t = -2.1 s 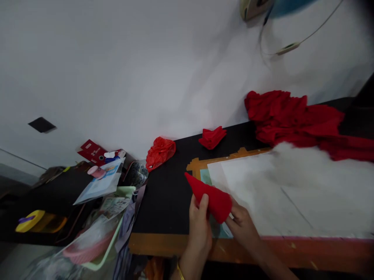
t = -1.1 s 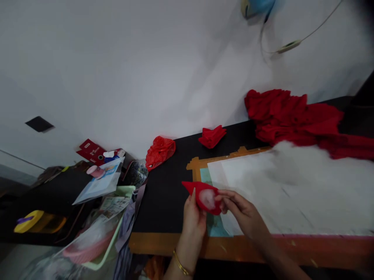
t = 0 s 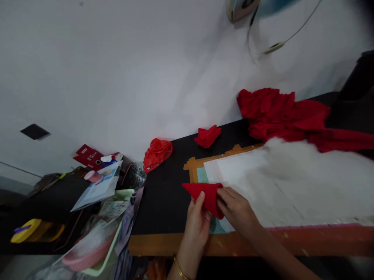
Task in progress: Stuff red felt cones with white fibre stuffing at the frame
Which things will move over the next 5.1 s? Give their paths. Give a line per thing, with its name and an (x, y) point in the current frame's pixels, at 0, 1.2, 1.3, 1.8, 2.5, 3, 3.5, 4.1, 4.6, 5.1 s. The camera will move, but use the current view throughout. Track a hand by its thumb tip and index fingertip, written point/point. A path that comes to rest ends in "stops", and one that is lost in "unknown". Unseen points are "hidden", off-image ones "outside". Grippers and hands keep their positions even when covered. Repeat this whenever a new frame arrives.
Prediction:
red felt cone: (207, 197) (206, 202) (205, 201) (199, 195) (220, 198) (225, 202) (230, 202) (222, 191) (217, 195) (226, 197)
left hand: (205, 193)/(203, 189) (210, 202)/(207, 194) (206, 199)/(206, 192) (197, 191)/(204, 187) (224, 211)/(210, 182) (219, 210)/(223, 202) (217, 213)/(218, 203) (222, 204)/(213, 190) (214, 187)/(217, 187) (222, 194)/(224, 193)
right hand: (222, 198)/(214, 199) (221, 192)/(214, 191) (218, 194)/(211, 189) (212, 207)/(208, 211) (243, 191)/(240, 189) (229, 213)/(222, 189) (245, 209)/(245, 184) (249, 203)/(242, 192) (257, 206)/(250, 204) (247, 201)/(243, 191)

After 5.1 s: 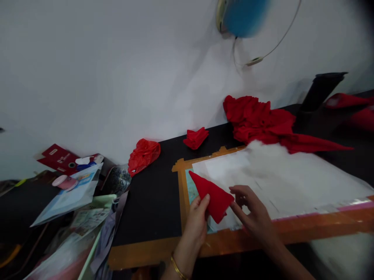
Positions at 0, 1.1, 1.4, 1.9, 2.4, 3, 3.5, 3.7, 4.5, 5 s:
left hand: (210, 194)/(212, 193) (216, 197)/(208, 191) (209, 195)/(203, 186) (205, 203)/(207, 192) (208, 205)/(209, 191) (215, 207)/(216, 196) (212, 203)/(213, 198) (206, 204)/(209, 198) (207, 210)/(214, 203) (206, 215)/(206, 198)
right hand: (232, 200)/(229, 190) (216, 197)/(214, 195) (218, 193)/(216, 188) (222, 201)/(219, 189) (223, 204)/(218, 198) (221, 202)/(217, 197) (221, 203)/(218, 200) (224, 205)/(220, 200) (224, 205)/(216, 202) (227, 207)/(220, 196)

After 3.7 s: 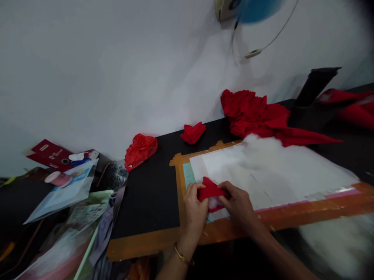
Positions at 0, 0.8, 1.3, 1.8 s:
left hand: (203, 196)/(206, 189) (205, 201)/(212, 195) (203, 206)/(203, 190) (205, 211)/(209, 195)
right hand: (221, 196)/(218, 191) (221, 197)/(213, 193) (224, 198)/(217, 188) (227, 203)/(215, 194)

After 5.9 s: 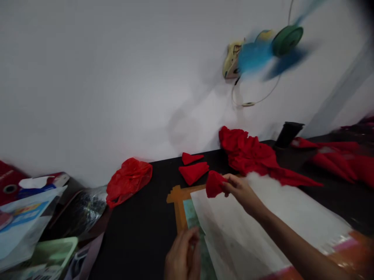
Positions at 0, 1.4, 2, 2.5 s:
red felt cone: (215, 184) (209, 221) (209, 221) (219, 233)
right hand: (220, 182)/(219, 185) (268, 220)/(251, 205) (252, 217)/(244, 213) (260, 207)/(255, 207)

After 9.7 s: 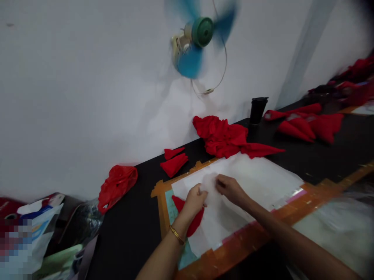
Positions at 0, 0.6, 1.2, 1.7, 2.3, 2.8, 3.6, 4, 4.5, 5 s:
tuft of white fibre stuffing: (209, 187) (212, 191) (200, 188) (202, 190) (195, 194) (206, 195) (207, 194) (202, 198) (199, 203) (195, 198)
left hand: (207, 192)/(208, 190) (206, 197)/(213, 193) (201, 190)/(203, 191) (204, 191)/(205, 190) (201, 197)/(197, 191) (204, 199)/(208, 198) (212, 205)/(207, 181) (201, 198)/(206, 199) (198, 203)/(203, 205) (199, 203)/(197, 192)
right hand: (219, 186)/(216, 189) (222, 189)/(219, 192) (225, 191)/(216, 190) (208, 207)/(204, 179) (228, 187)/(227, 181) (220, 193)/(217, 194) (224, 198)/(219, 197) (231, 198)/(227, 197) (229, 201)/(216, 197) (215, 211)/(204, 191)

